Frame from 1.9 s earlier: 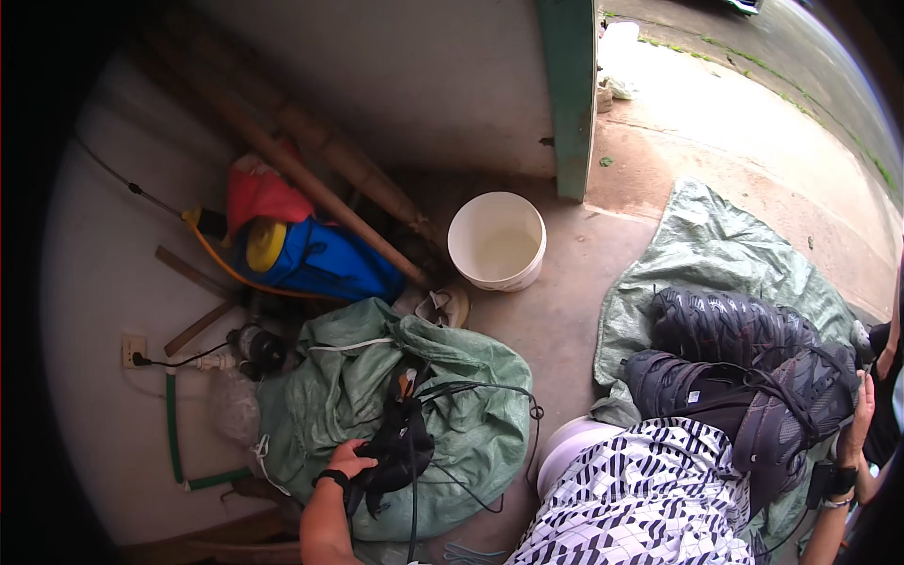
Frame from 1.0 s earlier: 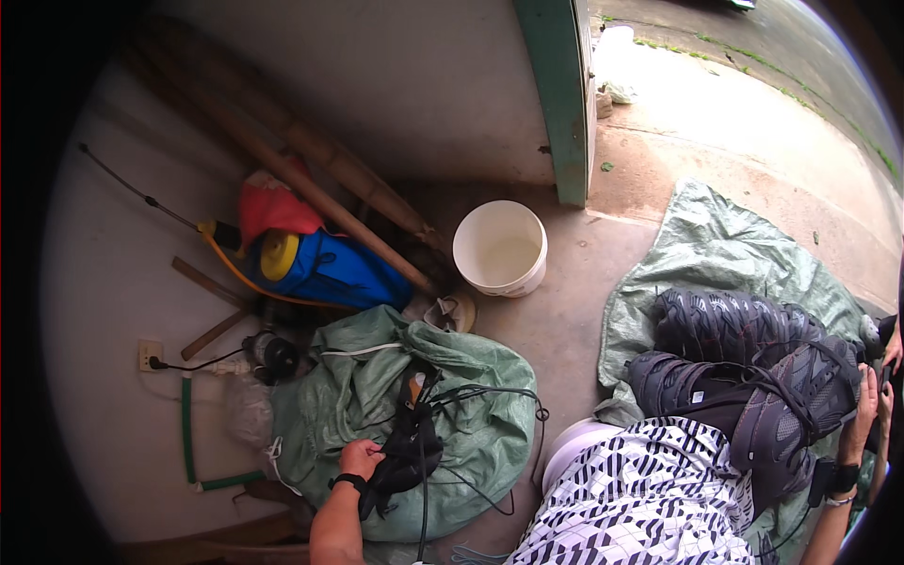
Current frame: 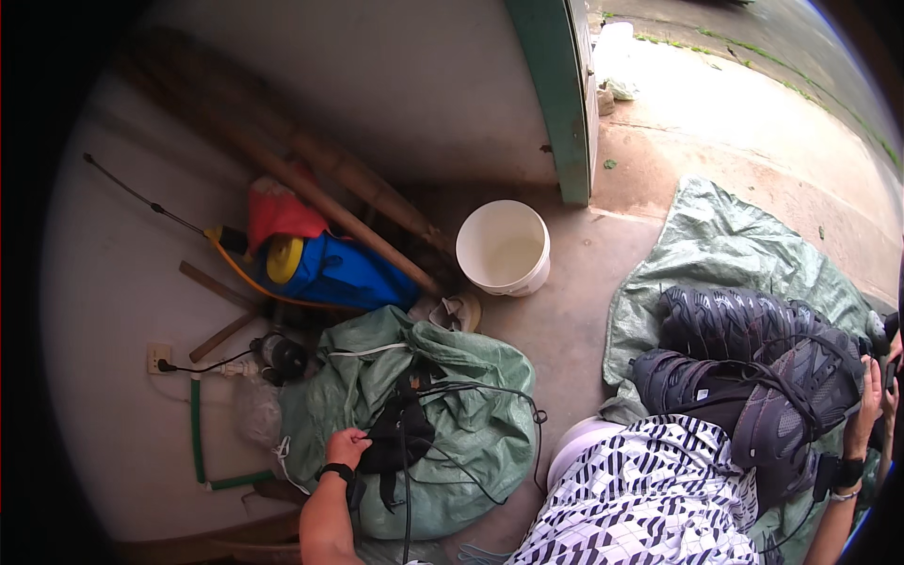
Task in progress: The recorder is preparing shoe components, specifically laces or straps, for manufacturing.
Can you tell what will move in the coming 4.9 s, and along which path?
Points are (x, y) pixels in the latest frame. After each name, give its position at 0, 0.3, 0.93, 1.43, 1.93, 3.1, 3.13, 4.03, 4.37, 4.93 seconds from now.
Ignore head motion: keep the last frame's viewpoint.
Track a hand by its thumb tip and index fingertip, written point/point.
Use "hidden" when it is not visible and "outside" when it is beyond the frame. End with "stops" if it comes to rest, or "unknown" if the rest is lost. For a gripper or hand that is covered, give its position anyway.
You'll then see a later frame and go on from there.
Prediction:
left hand: (369, 444)/(363, 437) (383, 439)/(378, 431) (386, 456)/(369, 435) (398, 464)/(367, 427) (384, 456)/(366, 426) (467, 413)/(466, 392) (459, 406)/(456, 384) (390, 409)/(386, 396) (490, 383)/(496, 342) (503, 315)/(500, 301)

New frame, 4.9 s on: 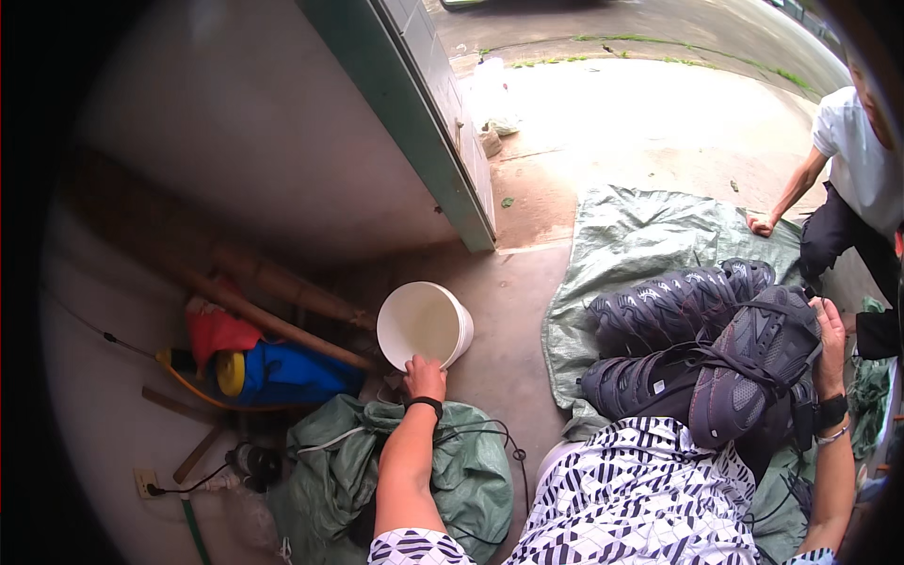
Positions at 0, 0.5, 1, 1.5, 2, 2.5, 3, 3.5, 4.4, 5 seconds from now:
white plastic bucket: (425, 328) (504, 367) (447, 400) (466, 347) (474, 350) (462, 359) stops
left hand: (443, 375)/(437, 362) (429, 369)/(450, 371) (377, 412)/(405, 407) (403, 365)/(426, 366) (430, 373)/(447, 374) (400, 364)/(402, 360) outside outside (398, 524)/(379, 512) (383, 526)/(376, 522)
right hand: (819, 304)/(812, 303) (824, 300)/(815, 291) (826, 309)/(818, 290) (825, 306)/(818, 294) (824, 308)/(817, 306) (818, 303)/(811, 299) (821, 304)/(812, 288) (823, 306)/(815, 288) (820, 306)/(812, 286) (814, 304)/(807, 284)

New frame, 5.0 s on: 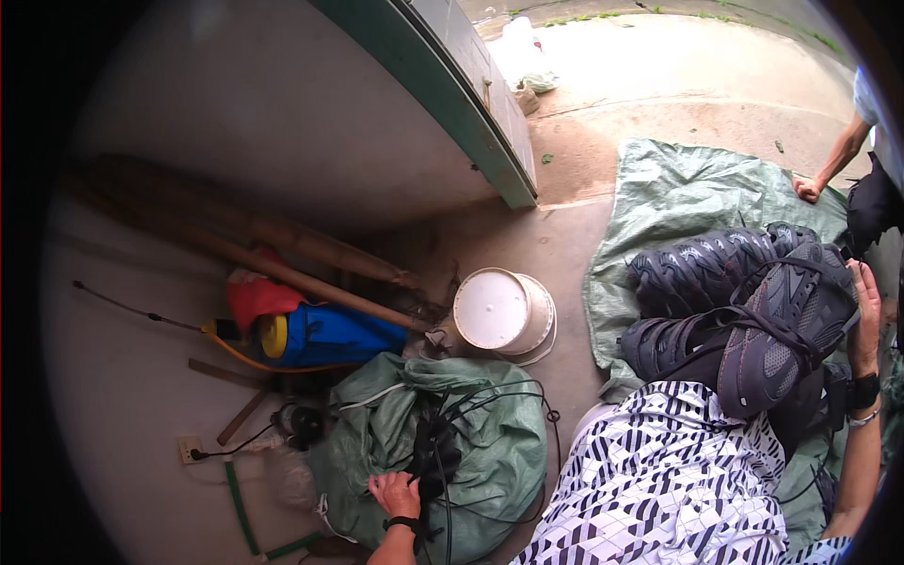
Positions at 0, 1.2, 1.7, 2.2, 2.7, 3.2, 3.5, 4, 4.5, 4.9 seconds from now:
black pouch with cables: (435, 452) (474, 321) (483, 314) (489, 315) (489, 311) (493, 308) (488, 311) (481, 323) stops
filled green woven sack: (428, 456) (428, 456) (428, 456) (428, 456) (428, 456) (428, 456) (428, 456) (428, 456) (428, 456) (444, 416)
dark gray laced shoe uppers: (787, 329) (798, 371) (800, 390) (802, 391) (800, 389) (802, 391) (801, 381) (804, 376) (808, 398) (810, 404)
left hand: (416, 482)/(410, 478) (432, 327)/(432, 320) (446, 321)/(447, 312) (455, 318)/(456, 311) (459, 314)/(459, 306) (466, 316)/(468, 300) (457, 309)/(459, 290) (427, 316)/(421, 312) (467, 436)/(483, 415) (521, 445)/(543, 412)
right hand: (858, 279)/(851, 256) (872, 333)/(866, 322) (876, 360)/(870, 352) (877, 359)/(871, 355) (876, 359)/(871, 351) (879, 366)/(872, 354) (867, 351)/(855, 354) (870, 350)/(858, 347) (881, 369)/(877, 359) (882, 374)/(881, 351)

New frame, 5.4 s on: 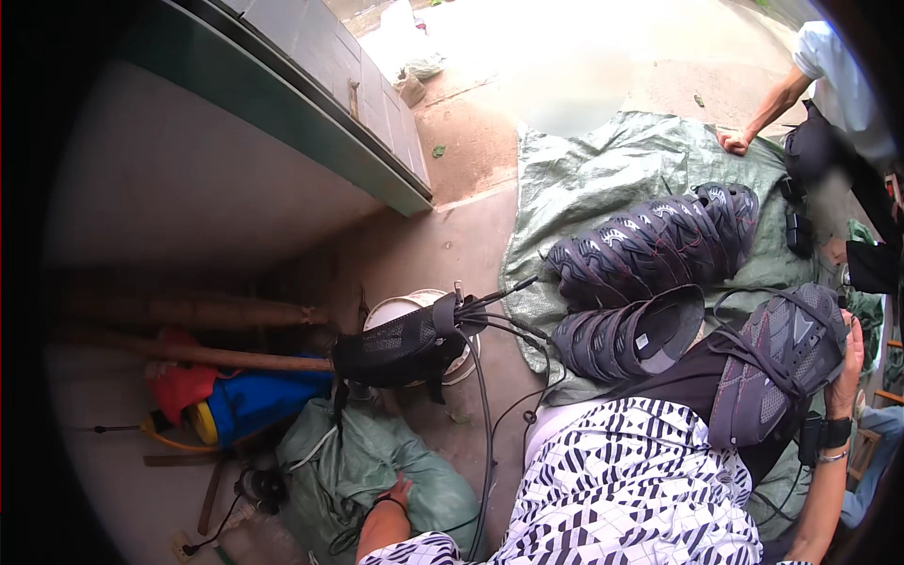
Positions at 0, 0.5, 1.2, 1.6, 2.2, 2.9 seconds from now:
black pouch with cables: (398, 349) (398, 349) (398, 349) (398, 349) (403, 369) (441, 406)
white plastic bucket: (421, 338) (421, 338) (421, 338) (419, 338) (431, 360) (460, 391)
left hand: (403, 495)/(399, 478) (431, 470)/(417, 463) (461, 461)/(450, 446) (455, 413)/(452, 387) (480, 416)/(474, 397) (510, 446)/(502, 433)

